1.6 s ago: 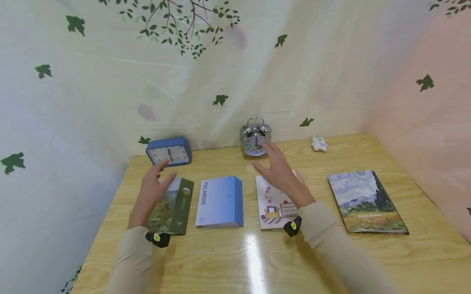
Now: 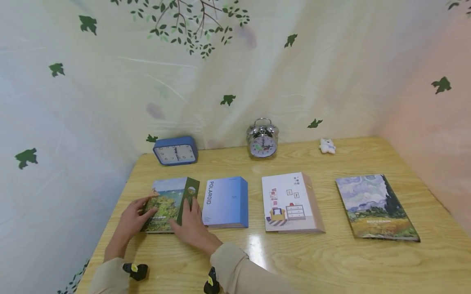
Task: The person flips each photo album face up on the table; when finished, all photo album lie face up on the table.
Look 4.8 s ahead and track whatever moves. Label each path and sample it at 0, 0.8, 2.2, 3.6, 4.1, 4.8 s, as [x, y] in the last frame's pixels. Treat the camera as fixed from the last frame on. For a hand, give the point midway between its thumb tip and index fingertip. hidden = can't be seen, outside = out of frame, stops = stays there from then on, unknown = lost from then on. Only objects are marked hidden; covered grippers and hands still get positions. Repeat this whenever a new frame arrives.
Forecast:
green album with coastal painting cover: [169, 204] [170, 201] [162, 196] [152, 206] [151, 207] [148, 209]
left hand: [155, 202] [161, 200] [156, 183] [134, 199] [130, 199] [129, 189]
right hand: [179, 207] [176, 201] [168, 185] [164, 211] [164, 212] [177, 191]

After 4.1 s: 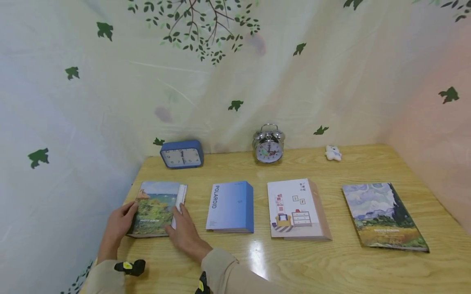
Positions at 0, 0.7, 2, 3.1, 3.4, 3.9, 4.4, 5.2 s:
blue Polaroid album: [230, 207] [230, 207] [230, 207] [236, 203] [238, 200] [230, 198] [218, 199] [212, 203]
left hand: [136, 201] [136, 190] [214, 200] [231, 200] [235, 194] [225, 182] [216, 181] [198, 189]
right hand: [170, 214] [184, 193] [246, 195] [246, 190] [250, 185] [237, 180] [224, 184] [222, 196]

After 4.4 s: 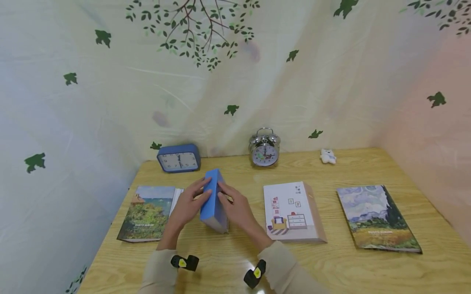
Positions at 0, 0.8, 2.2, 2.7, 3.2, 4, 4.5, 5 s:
blue Polaroid album: [214, 202] [208, 206] [208, 211] stops
pale pink album with room illustration: [294, 212] [294, 212] [294, 212] [294, 212] [293, 212] [294, 210] [299, 204] [303, 198]
left hand: [212, 184] [195, 192] [193, 186] [229, 193] [265, 210] [278, 220] [291, 208] [293, 197]
right hand: [220, 187] [219, 199] [232, 192] [278, 187] [313, 203] [314, 203] [313, 194] [312, 186]

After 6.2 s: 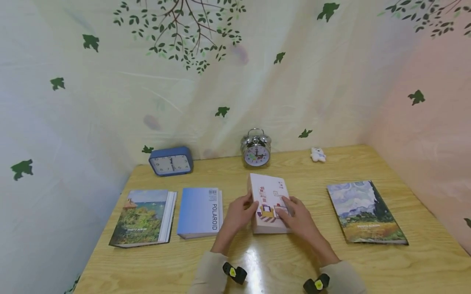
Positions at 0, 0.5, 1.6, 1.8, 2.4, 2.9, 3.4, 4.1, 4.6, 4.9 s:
green album with wheat field and cypress cover: [366, 212] [366, 212] [366, 212] [366, 212] [366, 212] [366, 213] [368, 211] [370, 205] [371, 203] [366, 201]
left hand: [255, 196] [252, 198] [264, 189] [276, 192] [317, 207] [347, 229] [350, 223] [355, 215] [361, 211] [356, 205]
right hand: [281, 202] [278, 203] [313, 196] [330, 195] [383, 197] [387, 209] [390, 208] [390, 200] [392, 195] [383, 191]

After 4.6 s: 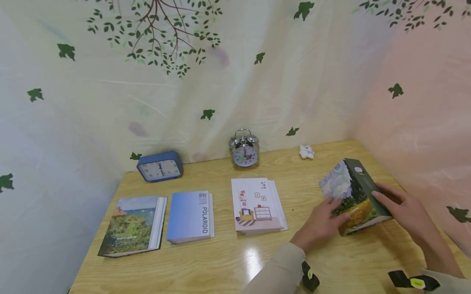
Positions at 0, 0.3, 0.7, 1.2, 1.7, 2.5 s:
green album with wheat field and cypress cover: [355, 197] [350, 195] [343, 195] [325, 196] [321, 202] [330, 204]
left hand: [346, 205] [341, 199] [335, 190] [319, 186] [311, 195] [319, 201]
right hand: [375, 187] [366, 184] [356, 185] [339, 192] [334, 201] [342, 201]

